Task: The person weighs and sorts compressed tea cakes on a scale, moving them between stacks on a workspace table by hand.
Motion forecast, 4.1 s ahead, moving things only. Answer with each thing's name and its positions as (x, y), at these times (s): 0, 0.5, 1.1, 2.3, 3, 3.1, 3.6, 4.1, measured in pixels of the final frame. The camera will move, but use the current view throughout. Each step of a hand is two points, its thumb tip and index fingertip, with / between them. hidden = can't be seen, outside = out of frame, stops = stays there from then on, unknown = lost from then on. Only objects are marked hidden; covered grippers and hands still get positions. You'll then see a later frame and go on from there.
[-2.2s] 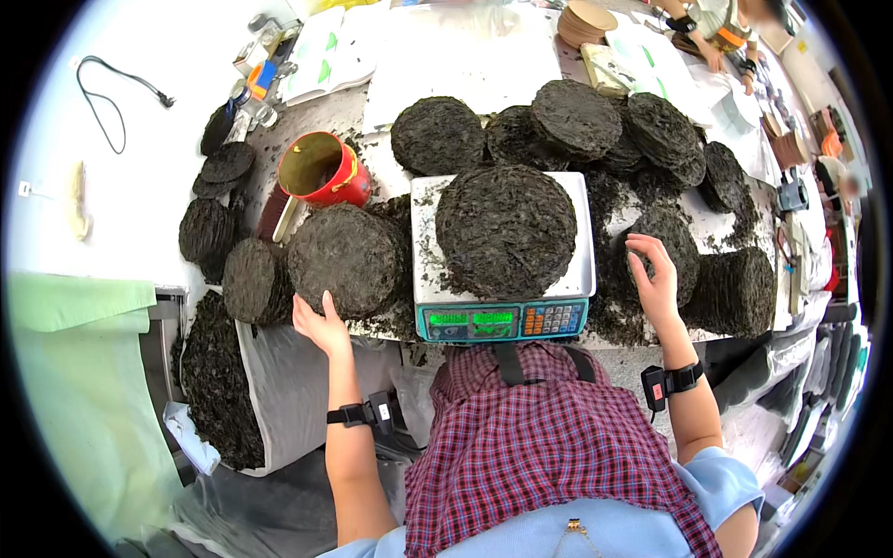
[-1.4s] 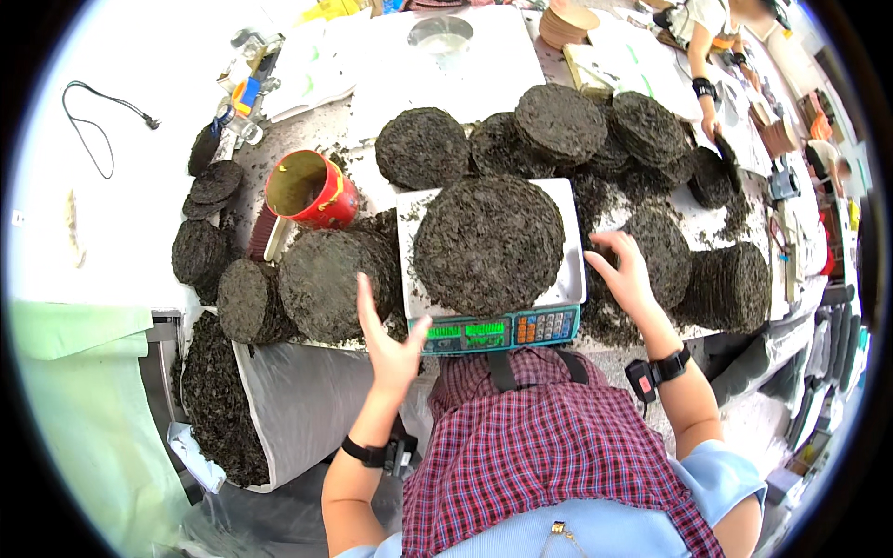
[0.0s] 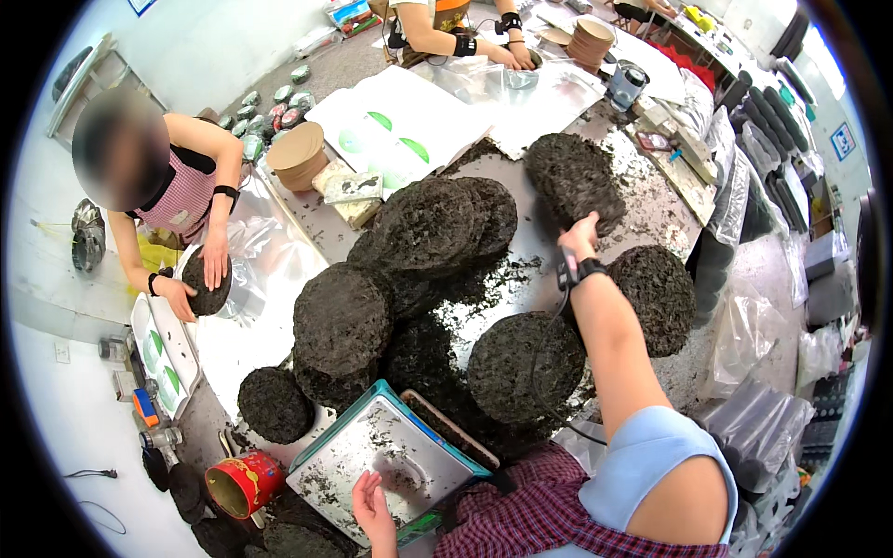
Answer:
stack of dark round tea cakes: (573, 183) (512, 180) stops
stack of dark round tea cakes: hidden hidden (527, 368) (379, 475) (385, 469) stops
dark round tea cake: hidden hidden hidden (522, 384) (518, 384) (502, 396) (247, 548) outside
left hand: (379, 491)/(366, 473) (401, 499)/(388, 483) (315, 550)/outside (400, 523)/(376, 508) (498, 428)/(506, 407) (491, 412)/(498, 396) (297, 547)/(285, 533) (250, 554)/(248, 551)
right hand: (597, 209)/(584, 232) (540, 177)/(525, 189) (542, 415)/(532, 385) (445, 457)/(442, 435) (566, 405)/(550, 392) (553, 420)/(531, 408) (306, 534)/(304, 533) (224, 532)/(221, 526)

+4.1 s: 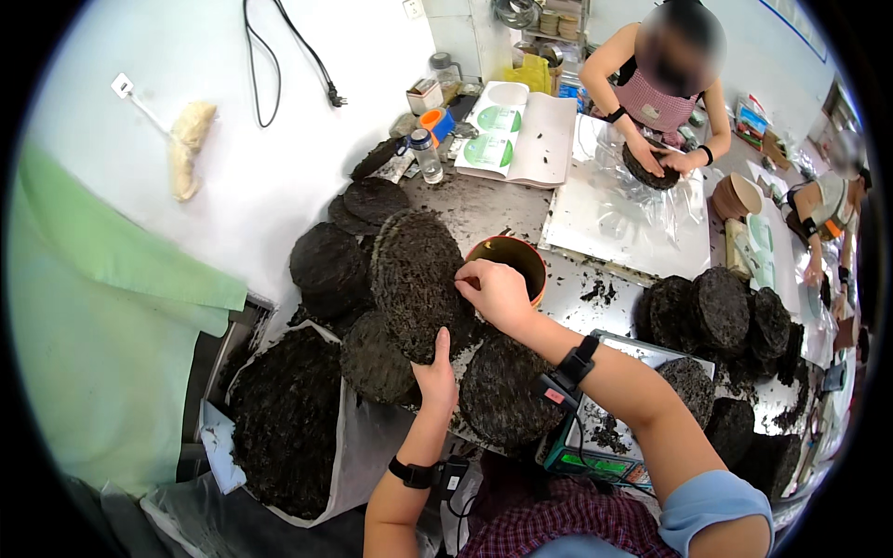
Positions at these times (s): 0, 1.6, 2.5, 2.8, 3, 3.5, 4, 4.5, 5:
stack of dark round tea cakes: (684, 393) (684, 393) (684, 393) (684, 393) (684, 393) (684, 393) (656, 411) (608, 289) (608, 289)
dark round tea cake: (420, 285) (797, 444) hidden hidden hidden hidden hidden hidden hidden
thin dark round tea cake: (508, 391) (508, 391) (508, 391) (506, 379) (630, 391) (660, 416) hidden hidden hidden
left hand: (440, 331)/(421, 321) (472, 401)/(428, 388) (462, 391)/(422, 375) (474, 394)/(439, 381) (597, 439)/(606, 416) (581, 456)/(559, 418) (618, 405)/(605, 390) (555, 430)/(539, 408) (617, 434)/(616, 409)

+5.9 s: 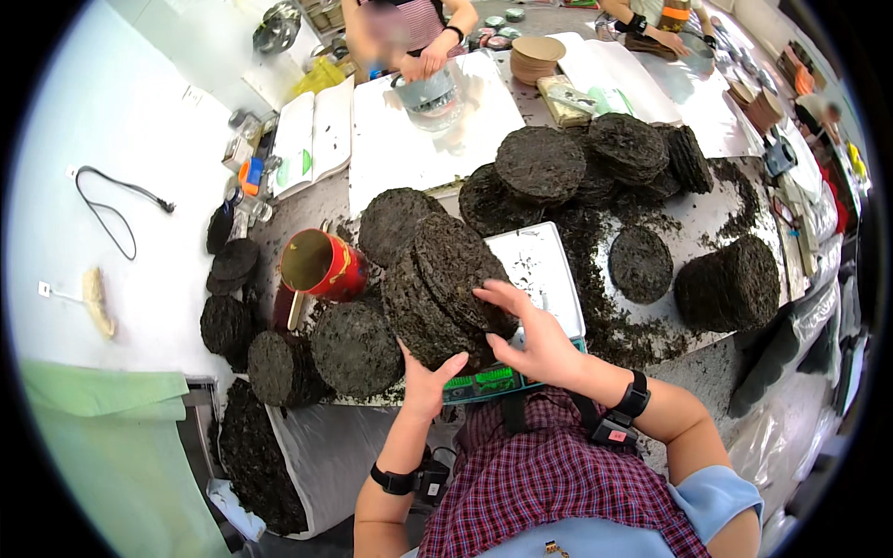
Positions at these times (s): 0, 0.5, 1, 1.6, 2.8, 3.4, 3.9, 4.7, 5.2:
stack of dark round tea cakes: (446, 290) (435, 305) (462, 274) (468, 273) (481, 299) stops
thin dark round tea cake: (356, 347) (356, 347) (356, 347) (356, 347) (356, 347) (356, 347) (355, 350) (343, 340) (343, 302)
dark round tea cake: hidden hidden hidden hidden (413, 321) (491, 289) (491, 289) (478, 220) hidden
left hand: (462, 357)/(421, 315) (433, 367)/(404, 336) (474, 337)/(424, 297) (473, 324)/(433, 290) (396, 404)/(382, 351) (340, 371)/(317, 376) (328, 374)/(311, 378) (325, 378)/(328, 366) (319, 346)/(319, 332)
right hand: (492, 343)/(489, 290) (476, 351)/(458, 309) (540, 300)/(526, 253) (580, 268)/(586, 208) (484, 314)/(491, 279) (672, 290)/(695, 297) (489, 319)/(482, 290) (514, 241)/(511, 222) (555, 327)/(533, 302)

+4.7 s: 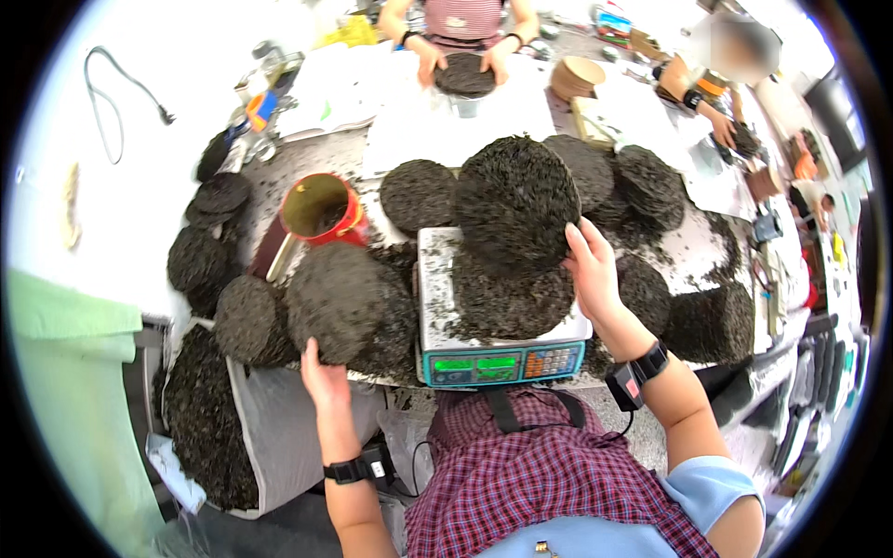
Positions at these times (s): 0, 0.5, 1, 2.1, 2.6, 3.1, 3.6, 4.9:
stack of dark round tea cakes: (512, 293) (512, 293) (512, 293) (534, 290) (451, 171) (427, 197) stops
thin dark round tea cake: (336, 301) (365, 258) (553, 244) hidden hidden hidden hidden hidden
stack of dark round tea cakes: hidden hidden hidden hidden hidden (639, 292) (630, 292) (447, 293)
left hand: (309, 340)/(313, 327) (324, 300)/(323, 285) (367, 285)/(352, 261) (505, 279)/(471, 272) (385, 328)/(355, 316) (411, 324)/(383, 302) (534, 322)/(536, 297) (464, 355)/(411, 306)
right hand: (565, 231)/(559, 215) (573, 323)/(561, 294) (616, 227)/(604, 223) (590, 275)/(581, 277) (510, 162)/(498, 165) (646, 296)/(662, 305) (649, 316)/(642, 320) (497, 355)/(484, 305)

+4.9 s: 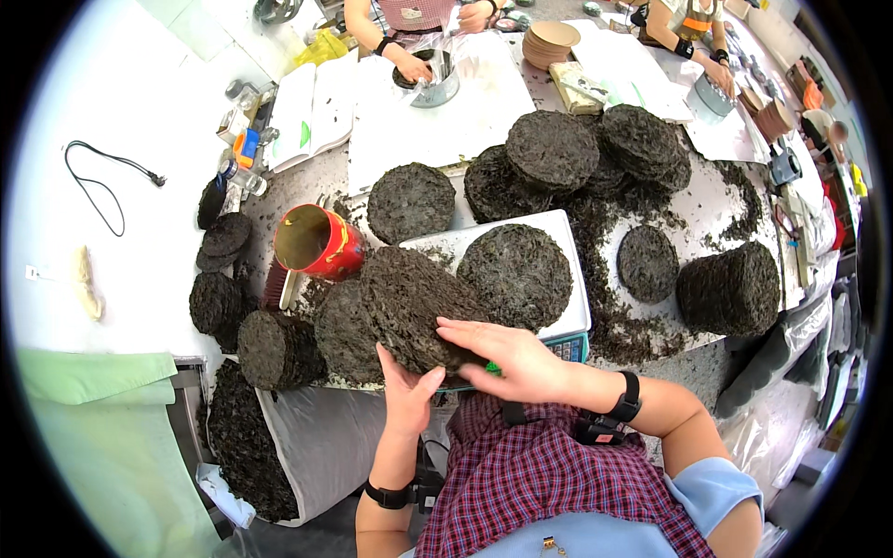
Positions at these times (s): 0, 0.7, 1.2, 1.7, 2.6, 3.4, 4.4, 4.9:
stack of dark round tea cakes: (423, 310) (458, 301) (516, 287) stops
thin dark round tea cake: (647, 262) (647, 262) (647, 262) (647, 262) (647, 262) (647, 262) (644, 264) (523, 290)
left hand: (441, 371)/(392, 326) (478, 362)/(443, 323) (435, 357)/(416, 328) (351, 358)/(334, 374) (333, 360)/(335, 357) (358, 354)/(330, 359) (333, 353)/(297, 359) (389, 308)/(366, 283)
right hand: (467, 372)/(445, 326) (506, 338)/(504, 302) (581, 299)/(597, 270) (641, 305)/(652, 272) (607, 272)/(605, 256) (651, 284)/(647, 272) (629, 310)/(642, 275) (591, 328)/(553, 311)

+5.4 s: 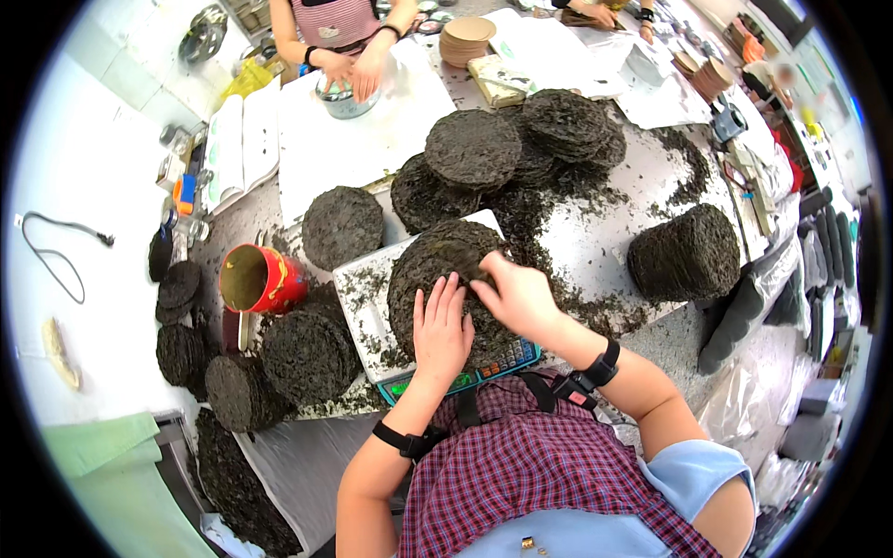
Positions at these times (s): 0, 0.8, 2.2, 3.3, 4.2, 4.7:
stack of dark round tea cakes: (449, 286) (449, 286) (469, 285) hidden hidden hidden
dark round tea cake: (702, 250) (702, 250) (702, 250) (702, 260) (403, 276) (269, 361)
left hand: (466, 317)/(462, 289) (468, 315)/(475, 284) (421, 278)/(412, 267) (461, 319)/(455, 295) (412, 338)/(380, 312) (294, 395)/(283, 390)
right hand: (476, 286)/(488, 273) (480, 285)/(492, 285) (539, 313)/(549, 277) (727, 253)/(719, 257) (481, 279)/(498, 242) (297, 361)/(289, 359)

